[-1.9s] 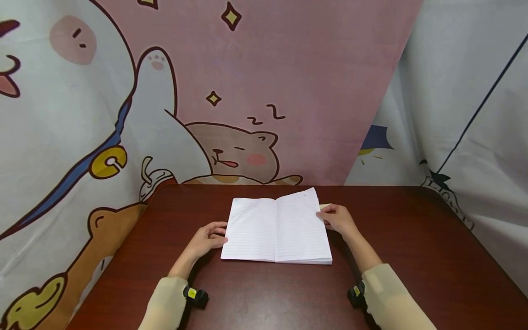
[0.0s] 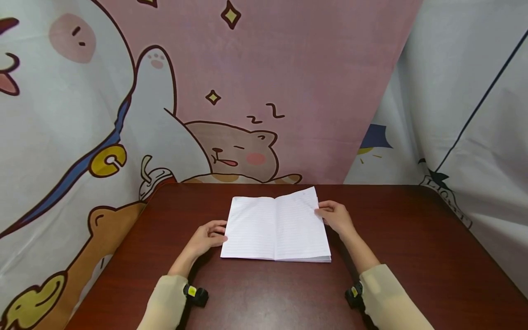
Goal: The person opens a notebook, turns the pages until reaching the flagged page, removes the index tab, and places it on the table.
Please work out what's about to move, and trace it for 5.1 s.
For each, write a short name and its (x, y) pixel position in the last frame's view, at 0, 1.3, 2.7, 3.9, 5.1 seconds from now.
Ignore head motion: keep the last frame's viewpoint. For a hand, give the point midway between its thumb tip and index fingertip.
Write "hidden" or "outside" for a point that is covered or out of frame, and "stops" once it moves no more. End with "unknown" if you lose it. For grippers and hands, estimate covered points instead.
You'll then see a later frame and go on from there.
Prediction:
right hand: (322, 209) (313, 203) (304, 194) (290, 204) (273, 227)

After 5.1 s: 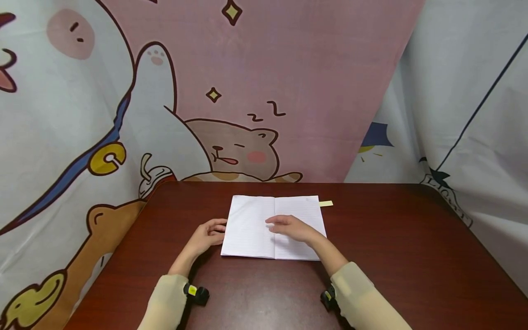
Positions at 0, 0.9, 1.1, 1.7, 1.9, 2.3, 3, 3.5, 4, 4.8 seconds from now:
right hand: (274, 226) (274, 226) (275, 226) (306, 211) (319, 210) (323, 214) (324, 213) (325, 215) (326, 213) (321, 199)

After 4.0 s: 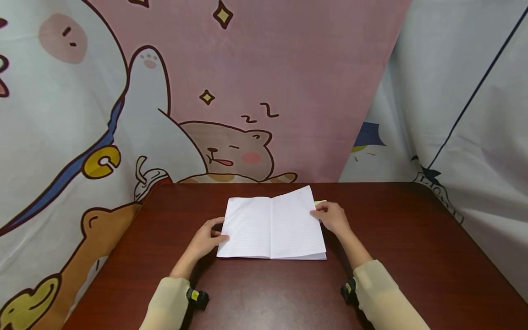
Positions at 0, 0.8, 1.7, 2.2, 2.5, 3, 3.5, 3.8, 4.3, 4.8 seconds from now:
right hand: (320, 212) (315, 199) (304, 200) (298, 202) (293, 204) (286, 207) (277, 212) (271, 223) (271, 230) (298, 212)

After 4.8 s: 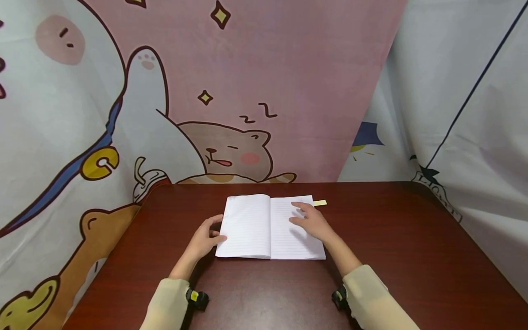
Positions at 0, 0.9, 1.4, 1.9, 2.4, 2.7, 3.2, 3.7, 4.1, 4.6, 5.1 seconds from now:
right hand: (297, 212) (315, 212) (320, 212) (320, 215) (321, 212) (319, 209) (312, 202) (302, 203) (297, 205) (291, 209) (285, 208)

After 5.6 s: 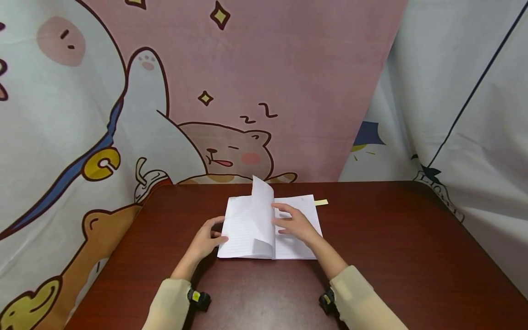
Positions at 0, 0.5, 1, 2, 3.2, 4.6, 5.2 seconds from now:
right hand: (278, 213) (269, 222) (268, 225) (297, 208) (320, 208) (318, 211) (314, 204)

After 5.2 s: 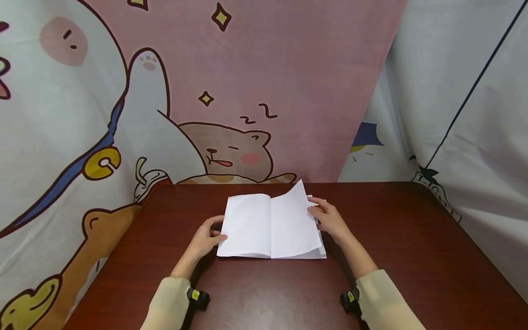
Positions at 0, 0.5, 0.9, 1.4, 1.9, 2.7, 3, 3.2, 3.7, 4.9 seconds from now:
right hand: (313, 204) (308, 202) (300, 205) (290, 211) (283, 216) (278, 221) (277, 224) (276, 225) (272, 227) (267, 229)

